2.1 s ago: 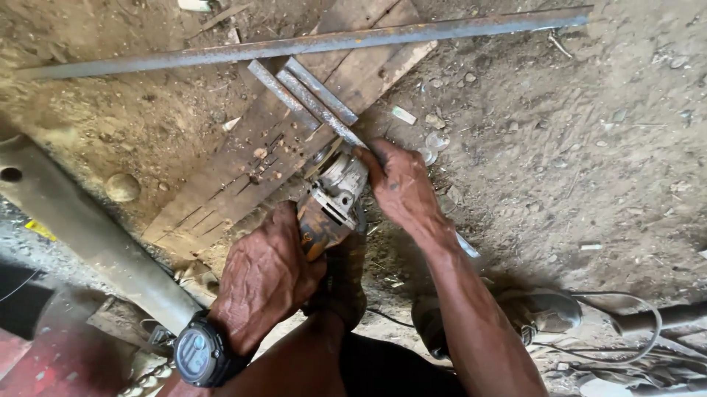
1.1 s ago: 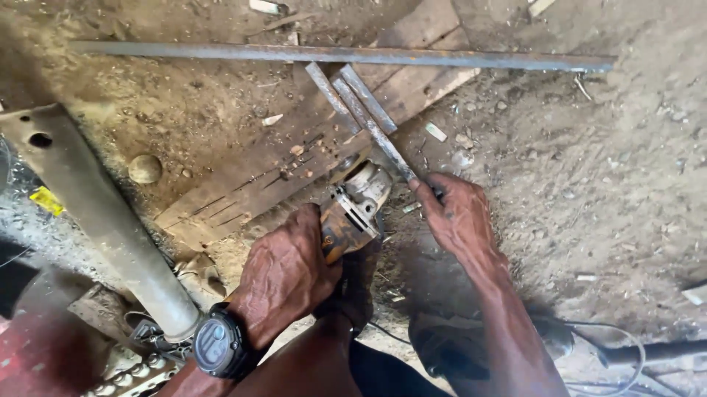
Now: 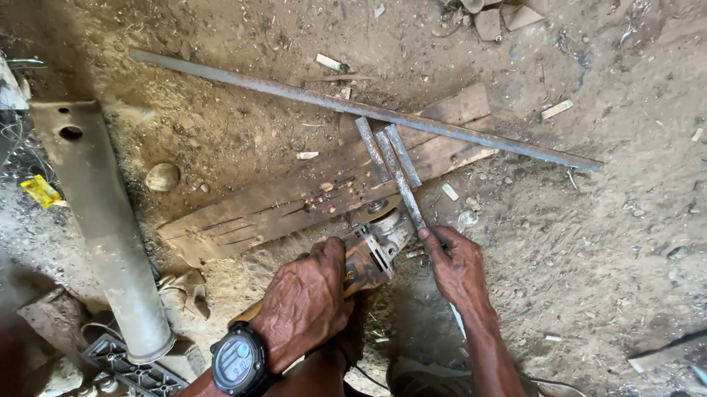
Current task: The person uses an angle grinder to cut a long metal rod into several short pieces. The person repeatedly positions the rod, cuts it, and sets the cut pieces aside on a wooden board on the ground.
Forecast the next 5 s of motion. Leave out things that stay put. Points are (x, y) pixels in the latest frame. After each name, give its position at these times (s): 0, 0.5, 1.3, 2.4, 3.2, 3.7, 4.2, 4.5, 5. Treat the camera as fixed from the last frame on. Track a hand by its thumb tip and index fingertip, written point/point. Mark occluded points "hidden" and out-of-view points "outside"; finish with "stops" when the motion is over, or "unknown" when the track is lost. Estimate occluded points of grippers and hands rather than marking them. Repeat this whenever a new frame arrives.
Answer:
orange and silver angle grinder: (361, 258) (364, 259) (374, 252) (374, 248) (379, 247) (383, 248) stops
left hand: (349, 295)/(338, 263) (355, 300)/(338, 263) (357, 307)/(343, 260) (361, 298)/(342, 252) (369, 291)/(349, 252) (375, 289)/(355, 241) (374, 282)/(354, 248) (375, 288)/(359, 245) (378, 283)/(360, 235)

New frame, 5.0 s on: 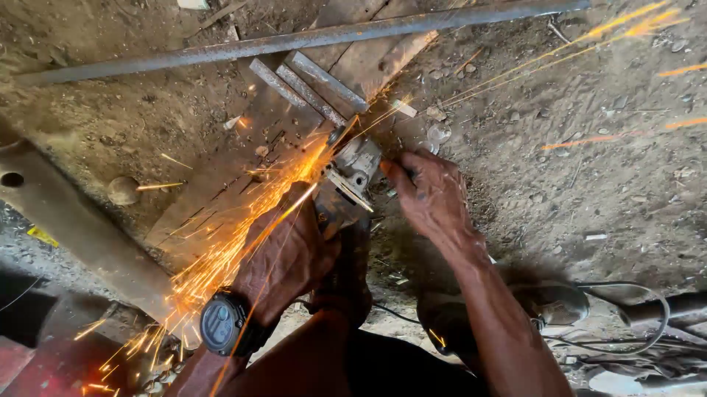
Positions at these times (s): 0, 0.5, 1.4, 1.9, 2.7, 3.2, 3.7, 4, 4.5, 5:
orange and silver angle grinder: (342, 197) (342, 194) (338, 196) (339, 195) (324, 205) (327, 196) (327, 194) (332, 191) stops
left hand: (345, 239)/(311, 194) (344, 240)/(313, 203) (340, 240)/(308, 211) (338, 241)/(308, 206) (333, 256)/(292, 223) (330, 243)/(292, 210) (327, 250)/(293, 199) (331, 238)/(296, 193) (336, 240)/(310, 200) (336, 243)/(306, 185)
right hand: (395, 163)/(392, 176) (392, 168)/(389, 176) (390, 165)/(392, 176) (396, 164)/(391, 172) (387, 166)/(379, 169) (384, 161)/(379, 165) (381, 161)/(379, 166) (385, 157)/(386, 169) (384, 153)/(388, 170) (384, 158)/(390, 177)

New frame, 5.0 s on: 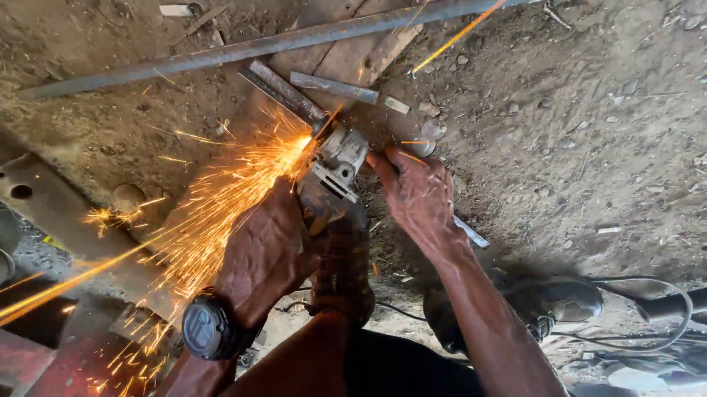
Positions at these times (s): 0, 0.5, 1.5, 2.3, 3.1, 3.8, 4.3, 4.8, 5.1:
orange and silver angle grinder: (327, 190) (326, 190) (314, 205) (326, 191) (328, 186) (258, 219) (246, 234) (210, 248) (203, 255)
metal rod stock: (370, 154) (371, 154) (369, 151) (374, 152) (408, 179) (425, 163) (360, 197) (339, 138) (335, 163)
short metal piece: (275, 97) (275, 97) (275, 97) (275, 97) (275, 97) (275, 97) (245, 137) (251, 163) (251, 163)
short metal piece: (335, 87) (335, 87) (335, 87) (335, 87) (335, 87) (335, 87) (335, 87) (296, 94) (242, 139)
short rusty metal piece: hidden hidden hidden hidden (292, 85) (292, 85) (292, 85) (275, 79) (242, 135)
left hand: (329, 246)/(297, 188) (319, 246)/(294, 201) (313, 262)/(276, 214) (325, 246)/(291, 195) (327, 236)/(296, 206) (275, 276)/(235, 240) (255, 286)/(223, 254) (233, 290)/(203, 257) (227, 295)/(194, 262)
right hand: (376, 158)/(384, 177) (378, 156)/(382, 173) (383, 162)/(382, 171) (379, 156)/(379, 166) (383, 158)/(382, 170) (389, 118)/(390, 119) (317, 161)/(325, 163) (301, 122)/(299, 107) (285, 172)/(302, 141)

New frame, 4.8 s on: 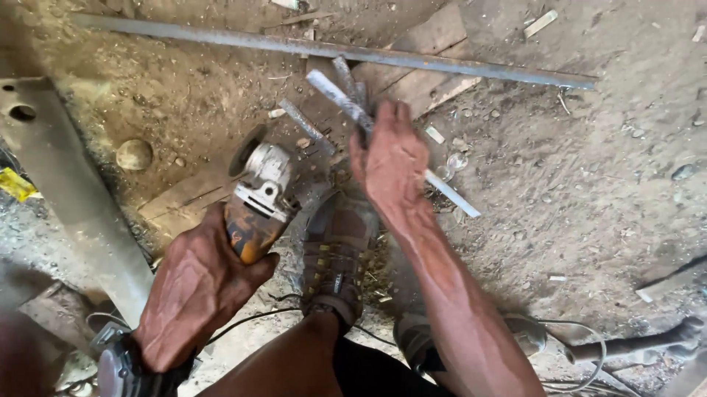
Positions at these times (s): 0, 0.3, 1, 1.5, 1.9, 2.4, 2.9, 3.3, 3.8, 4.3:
orange and silver angle grinder: (254, 215) (238, 222) (301, 222) (334, 213) (334, 212) (336, 211) (340, 206) (356, 205) stops
metal rod stock: (394, 146) (385, 166) (412, 181) (406, 174) (404, 176) (403, 174) (405, 171) (403, 164) stops
short metal piece: (363, 101) (298, 125) stops
short rusty metal piece: (348, 84) (299, 122) stops
left hand: (270, 259)/(240, 223) (257, 266)/(223, 228) (290, 267)/(273, 222) (327, 265)/(300, 232) (320, 256)/(303, 227) (319, 253)/(307, 220) (327, 247)/(310, 220) (347, 256)/(326, 219) (350, 260)/(330, 213) (350, 253)/(329, 211)
right hand: (369, 123)/(365, 112) (339, 163)/(359, 140) (407, 174)/(412, 179) (409, 172)/(402, 174) (401, 174)/(397, 165) (401, 174)/(404, 156) (404, 169)/(405, 158) (411, 176)/(399, 164) (406, 174)/(394, 163) (413, 185)/(400, 168)

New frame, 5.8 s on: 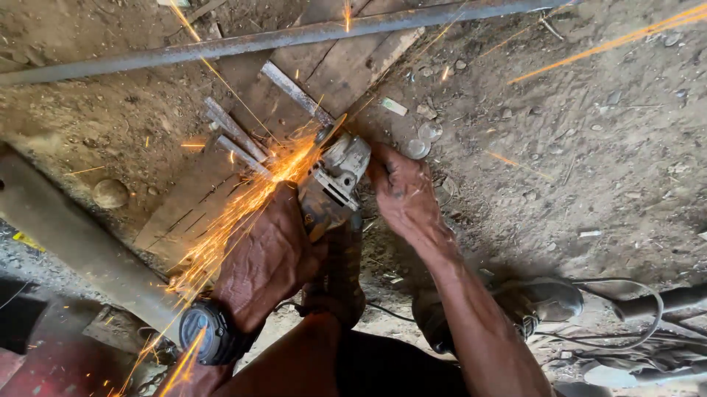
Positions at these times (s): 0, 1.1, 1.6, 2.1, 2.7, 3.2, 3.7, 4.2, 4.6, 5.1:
orange and silver angle grinder: (328, 195) (328, 196) (329, 196) (312, 201) (317, 197) (319, 194) (323, 191) stops
left hand: (327, 250)/(291, 196) (331, 245)/(302, 195) (321, 258)/(294, 195) (316, 260)/(278, 211) (321, 252)/(279, 196) (317, 239)/(292, 201) (324, 244)/(301, 197) (327, 241)/(294, 208) (321, 242)/(292, 203) (326, 246)/(292, 189)
right hand: (374, 161)/(358, 152) (373, 162)/(359, 166) (369, 157)/(356, 161) (364, 160)/(354, 145) (366, 155)/(357, 138) (367, 154)/(357, 150) (363, 159)/(356, 145) (360, 156)/(356, 152) (367, 155)/(358, 148) (370, 152)/(358, 143)

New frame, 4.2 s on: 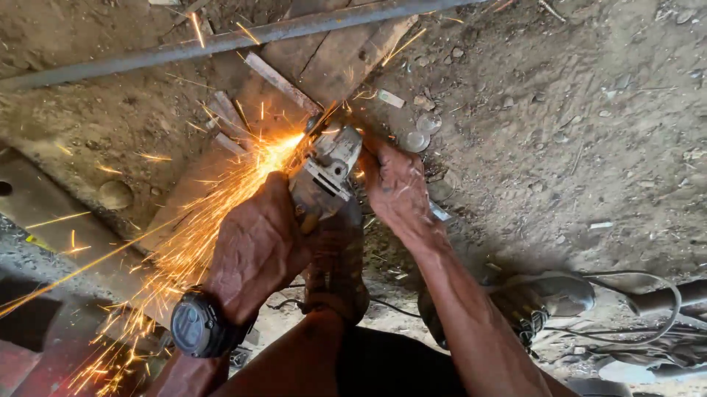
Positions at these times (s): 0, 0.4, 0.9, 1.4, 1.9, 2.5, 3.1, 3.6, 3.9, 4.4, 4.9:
orange and silver angle grinder: (320, 186) (321, 185) (322, 185) (322, 183) (317, 184) (281, 210) (250, 220) (266, 221) (273, 222) (274, 220) (279, 217)
metal rod stock: (348, 137) (348, 136) (348, 136) (348, 135) (384, 163) (372, 148) (339, 133) (370, 146) (357, 150) (350, 146) (355, 145)
left hand: (324, 237)/(290, 204) (319, 237)/(289, 198) (324, 242)/(289, 185) (324, 237)/(292, 182) (322, 240)/(282, 200) (292, 264)/(250, 230) (264, 275)/(229, 245) (260, 266)/(240, 241) (267, 267)/(247, 240) (270, 273)/(248, 240) (278, 265)/(253, 236)
right hand: (356, 150)/(352, 145) (363, 148)/(354, 142) (365, 145)/(353, 137) (363, 146)/(352, 137) (358, 149)/(351, 130) (359, 124)/(361, 117) (323, 113)/(331, 105) (371, 149)/(384, 148) (354, 160)/(371, 147) (346, 155)/(362, 147) (353, 156)/(365, 148)

